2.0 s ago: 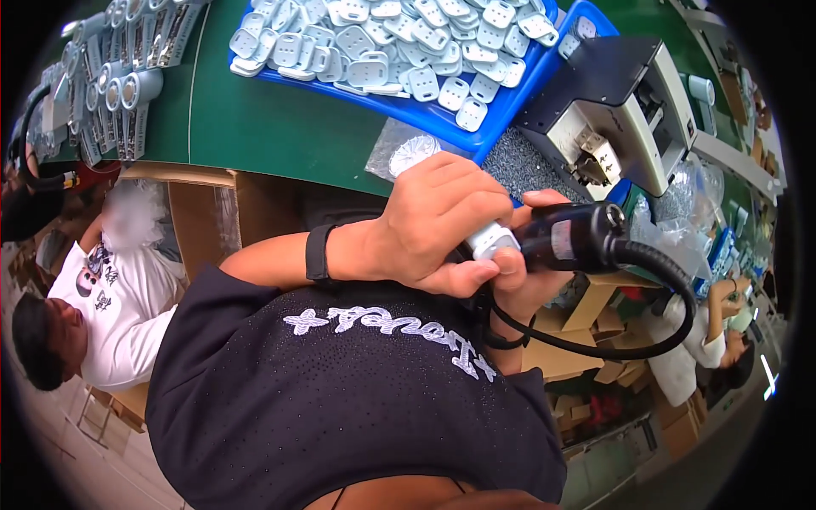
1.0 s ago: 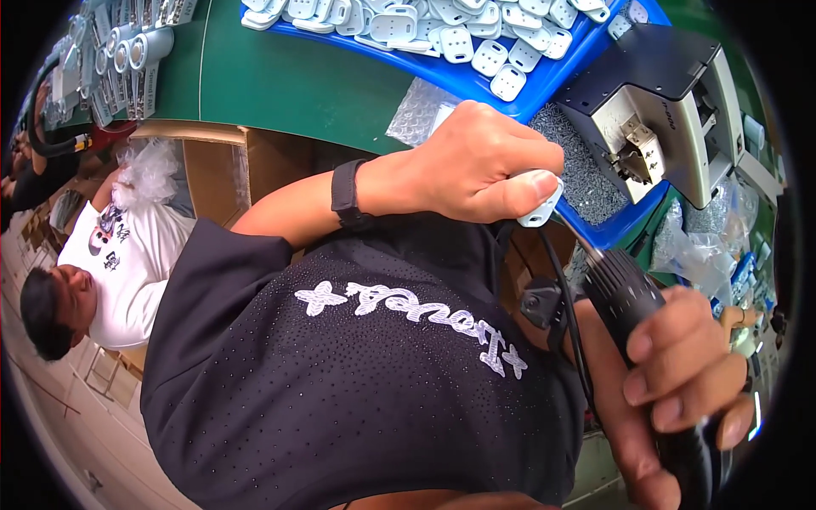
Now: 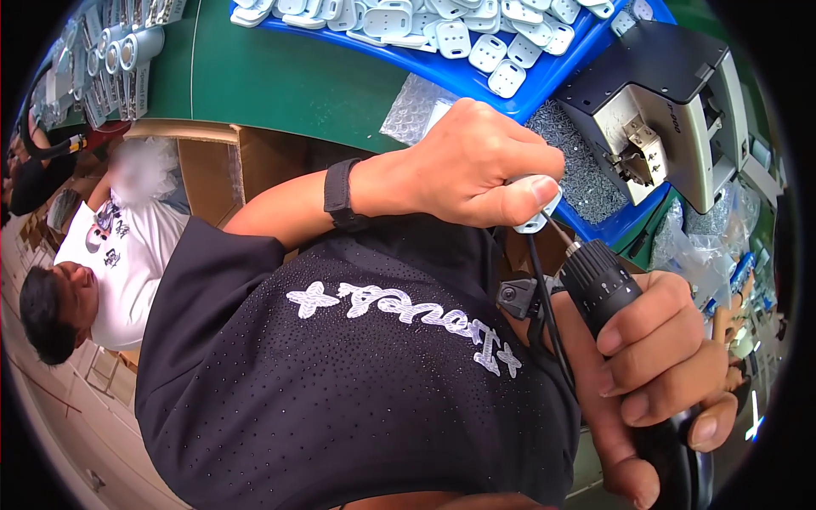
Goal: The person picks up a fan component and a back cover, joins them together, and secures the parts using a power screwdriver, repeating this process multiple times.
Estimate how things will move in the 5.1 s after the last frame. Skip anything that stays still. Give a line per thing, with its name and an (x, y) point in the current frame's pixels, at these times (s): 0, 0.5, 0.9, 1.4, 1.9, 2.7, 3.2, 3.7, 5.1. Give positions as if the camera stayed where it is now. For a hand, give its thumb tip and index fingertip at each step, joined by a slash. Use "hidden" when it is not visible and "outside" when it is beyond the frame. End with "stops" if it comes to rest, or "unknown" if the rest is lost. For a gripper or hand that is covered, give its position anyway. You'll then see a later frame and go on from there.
black power screwdriver: (640, 363) (700, 306) (708, 310) (680, 332) (701, 244) (651, 323) (649, 333) (529, 164) (609, 353)
light blue handheld fan body: (518, 190) (526, 191) (526, 179) (523, 181) (524, 193) (518, 195) (455, 195) hidden hidden
light blue back cover: (536, 206) (543, 207) (541, 192) (540, 194) (539, 209) (533, 209) (471, 211) hidden hidden
right hand: outside/(712, 459) (727, 388)/(752, 298) (744, 365)/(752, 280) (690, 458)/(735, 366) (743, 322)/(733, 256) (637, 487)/(707, 396) (665, 480)/(737, 369) (432, 78)/(545, 56) (468, 307)/(671, 164)

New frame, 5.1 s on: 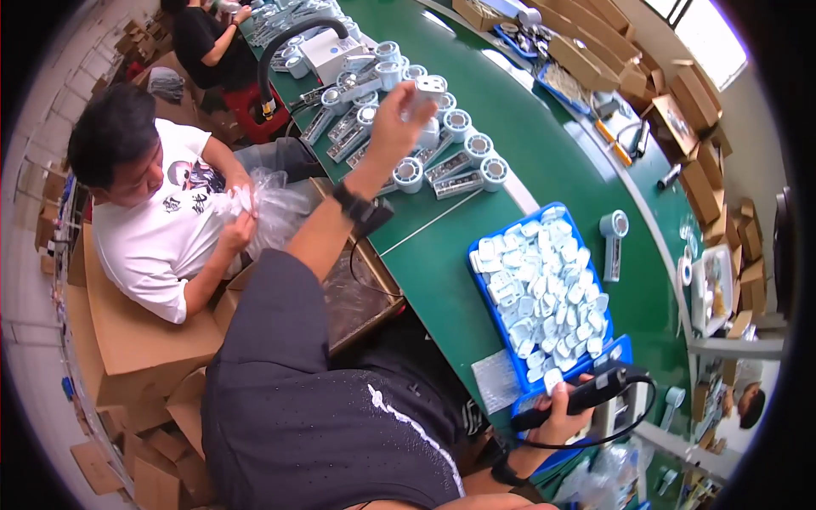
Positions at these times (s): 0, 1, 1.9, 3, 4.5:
black power screwdriver: (576, 398) (627, 416) (595, 435) (603, 439) (606, 473)
light blue handheld fan body: (422, 99) (509, 400) (512, 407) (515, 405) (532, 392)
light blue back cover: (553, 380) (550, 406) (549, 406) (551, 407) (542, 403)
left hand: (435, 110)/(429, 91) (551, 409)/(553, 399) (545, 411)/(550, 398) (545, 413)/(551, 398) (531, 394)/(555, 384)
right hand: (560, 384)/(586, 372) (634, 424)/(638, 409) (603, 471)/(620, 433) (619, 470)/(627, 431) (619, 468)/(629, 449)

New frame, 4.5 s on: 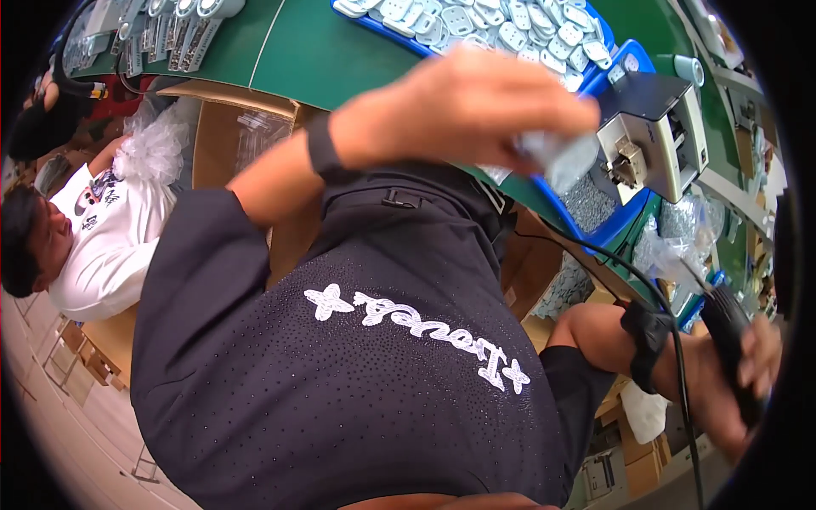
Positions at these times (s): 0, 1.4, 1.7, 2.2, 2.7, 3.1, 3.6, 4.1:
black power screwdriver: (733, 344) (669, 156) (661, 156) (611, 191) (661, 216) (698, 200) (688, 239) (712, 207)
light blue handheld fan body: (551, 147) (721, 111) stops
light blue back cover: (574, 163) (601, 125) (592, 121) (567, 170) hidden hidden hidden hidden
light blue handheld fan body: hidden hidden outside (544, 153) (540, 154) (545, 157) (543, 164) (548, 155)
light blue back cover: hidden (601, 125) (592, 121) (567, 170) (568, 157) (571, 162) (570, 168) (577, 161)
right hand: (759, 348)/(767, 285) (625, 138)/(653, 113) (615, 127)/(647, 98) (575, 177)/(607, 150) (641, 184)/(660, 180) (706, 185)/(723, 179) (715, 296)/(738, 239) (715, 185)/(718, 175)

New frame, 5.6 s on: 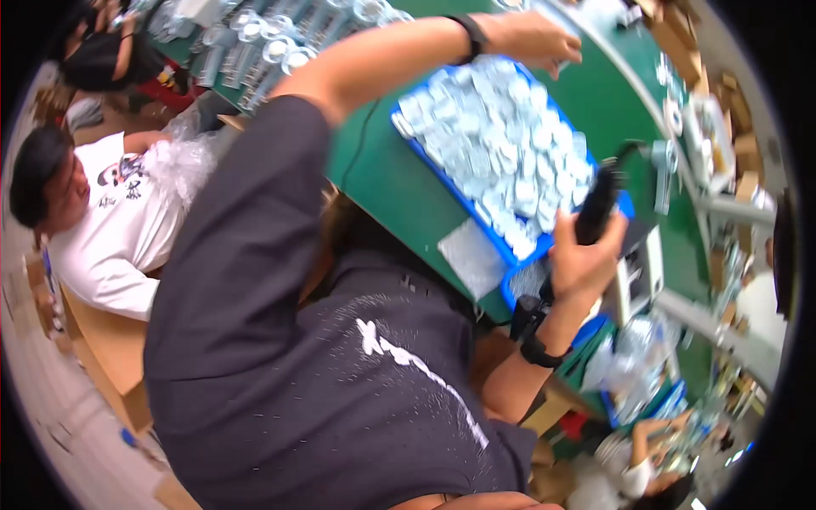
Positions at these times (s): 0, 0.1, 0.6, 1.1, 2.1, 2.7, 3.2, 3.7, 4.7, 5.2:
black power screwdriver: (584, 229) (555, 181) (556, 212) (552, 262) (584, 325) (602, 358) (596, 343) (593, 340) (606, 339) (605, 322)
light blue handheld fan body: (555, 22) outside (660, 244) stops
light blue handheld fan body: hidden hidden outside outside (521, 281) (519, 286) stops
left hand: (552, 74)/(576, 66) (538, 46)/(562, 41) outside outside (536, 297)/(534, 285) (538, 276)/(522, 285) (537, 281)/(519, 287) (539, 283)/(518, 287) (543, 274)/(525, 284) (539, 298)/(533, 285)
right hand: (571, 214)/(598, 209) (542, 198)/(566, 189) (538, 207)/(565, 190) (526, 242)/(563, 216) (565, 304)/(586, 298) (631, 380)/(648, 346) (617, 381)/(638, 337) (612, 381)/(631, 337) (639, 375)/(650, 336) (627, 355)/(641, 312)

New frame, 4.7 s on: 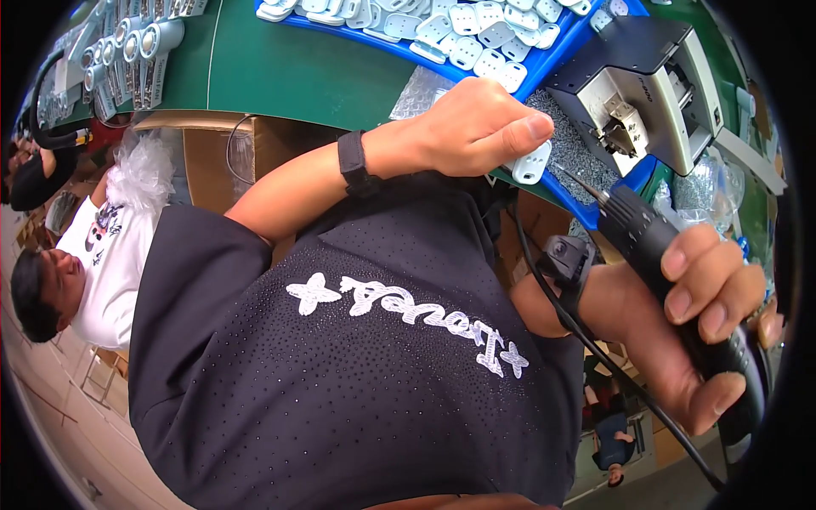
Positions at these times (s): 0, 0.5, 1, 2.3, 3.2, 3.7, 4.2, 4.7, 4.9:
black power screwdriver: (682, 293) (685, 265) (698, 180) (528, 80) (625, 206) (730, 271) (665, 345) (655, 338) (650, 335)
light blue handheld fan body: (514, 153) (514, 154) hidden (745, 113) stops
light blue handheld fan body: hidden hidden hidden hidden (536, 171) (514, 156) (514, 157) (510, 167) (513, 170)
light blue back cover: hidden hidden hidden hidden (557, 210) (536, 170) (535, 168) (534, 176) (536, 179)
left hand: (542, 131)/(523, 147) (545, 177)/(535, 148) unknown
right hand: (719, 412)/(761, 324) (714, 369)/(760, 266) (683, 145)/(700, 120) (483, 68)/outside (558, 213)/(601, 121) (742, 233)/(754, 221) (665, 467)/(738, 379) unknown

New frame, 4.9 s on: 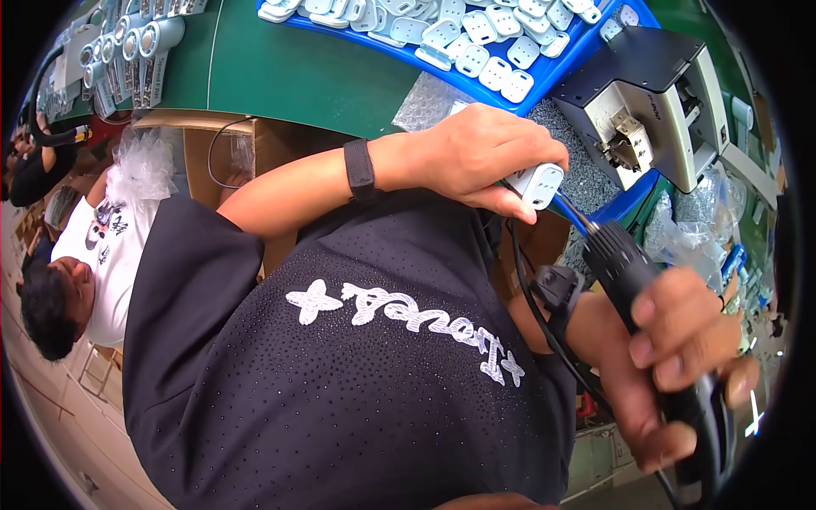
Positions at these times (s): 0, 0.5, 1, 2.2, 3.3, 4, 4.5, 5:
black power screwdriver: (660, 344) (639, 336) (696, 243) (671, 302) (738, 307) (702, 308) (750, 298) hidden
light blue handheld fan body: (520, 177) (516, 173) (517, 171) (521, 171) (558, 168) (533, 175) (549, 145) (594, 185)
light blue back cover: (543, 186) (539, 181) (540, 182) (546, 181) (564, 180) (554, 187) (564, 155) (599, 204)
left hand: (532, 222)/(558, 167) (529, 218)/(556, 164) (527, 220)/(554, 161) (530, 218)/(561, 159) (559, 215)/(581, 165) (545, 219)/(565, 160) (561, 197)/(583, 147) (607, 230)/(627, 182)
right hand: (649, 477)/(732, 386) (633, 448)/(709, 367) (716, 258)/(727, 220) (699, 394)/(738, 321) (731, 364)/(775, 303) (703, 432)/(761, 346) unknown

